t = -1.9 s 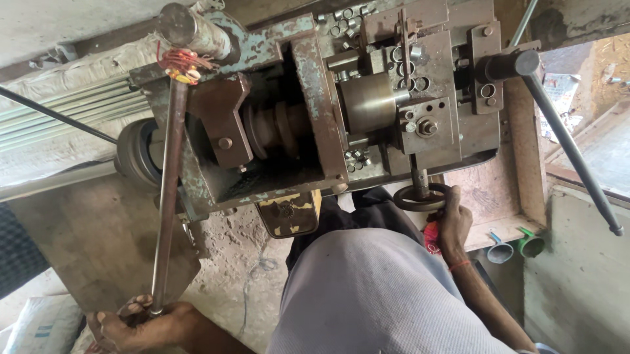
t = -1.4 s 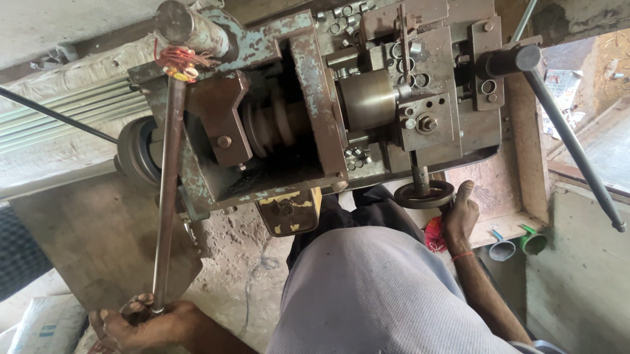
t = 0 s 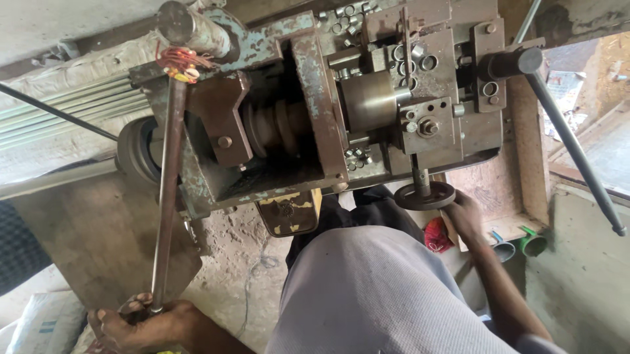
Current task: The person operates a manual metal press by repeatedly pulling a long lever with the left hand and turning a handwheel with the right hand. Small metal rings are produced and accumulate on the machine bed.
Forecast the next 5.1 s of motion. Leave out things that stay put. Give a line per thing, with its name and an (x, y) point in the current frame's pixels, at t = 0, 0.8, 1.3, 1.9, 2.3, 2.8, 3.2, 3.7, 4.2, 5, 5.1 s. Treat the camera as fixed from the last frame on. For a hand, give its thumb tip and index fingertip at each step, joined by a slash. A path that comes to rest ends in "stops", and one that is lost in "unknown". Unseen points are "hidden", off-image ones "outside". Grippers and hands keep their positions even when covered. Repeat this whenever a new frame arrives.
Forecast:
left hand: (103, 315)/(97, 303) (105, 315)/(93, 307) (106, 317)/(97, 306) (143, 307)/(120, 313) (108, 315)/(103, 302) (105, 316)/(92, 310) (105, 315)/(93, 306) (103, 315)/(93, 300) (142, 306)/(119, 316) (102, 316)/(95, 303) (102, 318)/(94, 306)
right hand: (428, 204)/(423, 200) (471, 183)/(441, 204) (400, 201)/(402, 204) (414, 200)/(404, 195) (430, 205)/(421, 200) (465, 190)/(438, 195) (473, 183)/(446, 210) (421, 198)/(421, 196) (414, 198)/(405, 185) (448, 195)/(428, 206) (462, 191)/(438, 194)

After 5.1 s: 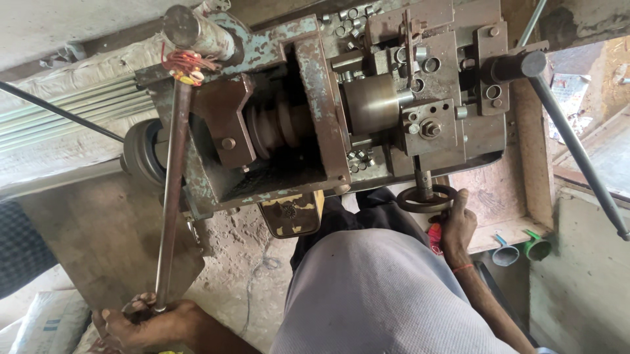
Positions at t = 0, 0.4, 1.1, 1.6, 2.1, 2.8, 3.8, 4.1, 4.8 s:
left hand: (107, 315)/(99, 304) (108, 314)/(95, 305) (131, 309)/(113, 307) (130, 299)/(106, 309) (115, 311)/(100, 309) (112, 313)/(99, 303) (128, 309)/(111, 315) (137, 304)/(115, 307) (115, 316)/(107, 309)
right hand: (465, 193)/(441, 195) (475, 188)/(449, 214) (424, 212)/(417, 213) (409, 212)/(399, 206) (428, 198)/(414, 213) (464, 189)/(441, 210) (407, 210)/(405, 210) (427, 203)/(423, 197) (472, 186)/(446, 212)

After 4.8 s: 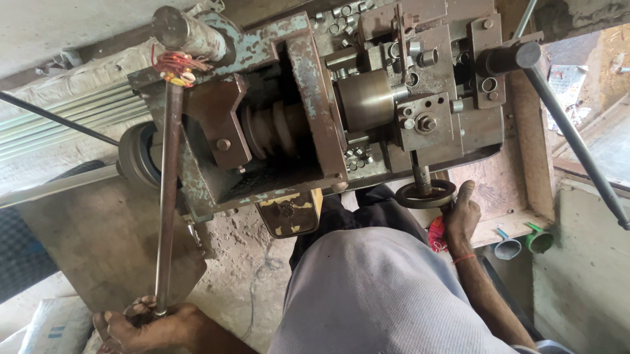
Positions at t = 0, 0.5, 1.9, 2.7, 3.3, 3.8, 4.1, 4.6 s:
left hand: (116, 320)/(108, 314) (123, 310)/(106, 311) (109, 320)/(96, 314) (113, 318)/(100, 313) (121, 321)/(115, 310) (110, 321)/(97, 310) stops
right hand: (470, 183)/(445, 210) (403, 203)/(402, 205) (436, 198)/(421, 214) (419, 200)/(415, 208) (410, 210)/(406, 203) (426, 209)/(416, 200) (412, 206)/(409, 209) (470, 184)/(443, 206)

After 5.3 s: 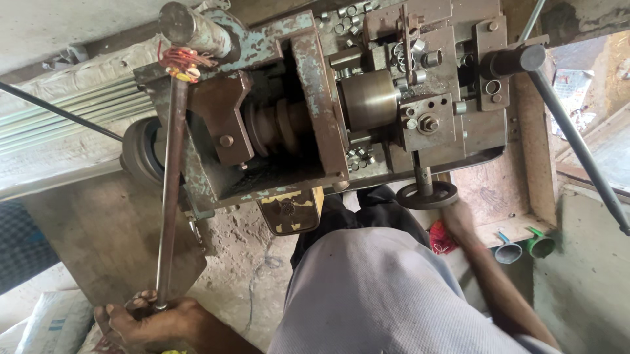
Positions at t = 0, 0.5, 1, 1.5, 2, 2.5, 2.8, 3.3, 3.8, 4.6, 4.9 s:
left hand: (116, 310)/(101, 305) (116, 316)/(115, 302) (113, 310)/(105, 302) (112, 309)/(102, 301) (117, 308)/(105, 300) (111, 308)/(112, 298) (119, 308)/(116, 300) (112, 311)/(104, 306) (115, 309)/(102, 303) (112, 307)/(99, 301) (111, 311)/(107, 303)
right hand: (434, 196)/(430, 200) (419, 199)/(410, 190) (424, 205)/(419, 199) (476, 187)/(444, 199) (439, 198)/(427, 216) (420, 215)/(415, 214) (416, 199)/(408, 193) (417, 204)/(416, 202) (477, 186)/(446, 200) (420, 202)/(413, 193) (414, 222)/(406, 219)

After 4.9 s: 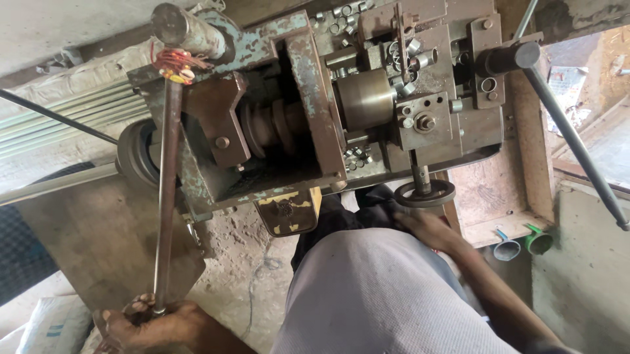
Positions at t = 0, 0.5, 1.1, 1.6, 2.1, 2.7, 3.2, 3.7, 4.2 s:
right hand: (413, 218)/(404, 215) (419, 210)/(411, 199) (468, 188)/(443, 193) (477, 182)/(449, 206) (441, 194)/(438, 199) (425, 205)/(420, 194) (426, 202)/(418, 206) (476, 181)/(451, 208) (476, 181)/(452, 211)

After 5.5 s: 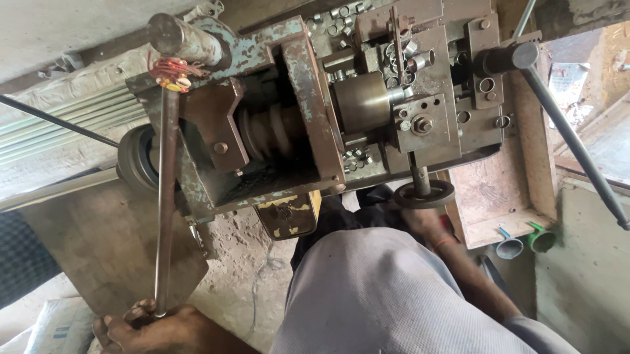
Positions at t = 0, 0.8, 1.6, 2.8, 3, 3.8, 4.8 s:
left hand: (114, 326)/(104, 318) (136, 320)/(125, 315) (109, 325)/(99, 318) (147, 298)/(118, 304) (155, 304)/(131, 316) (116, 320)/(103, 317) (120, 312)/(104, 315)
right hand: (403, 200)/(404, 197) (422, 200)/(420, 189) (432, 199)/(422, 216) (422, 201)/(415, 193) (416, 198)/(413, 194) (453, 191)/(433, 204) (426, 197)/(419, 209)

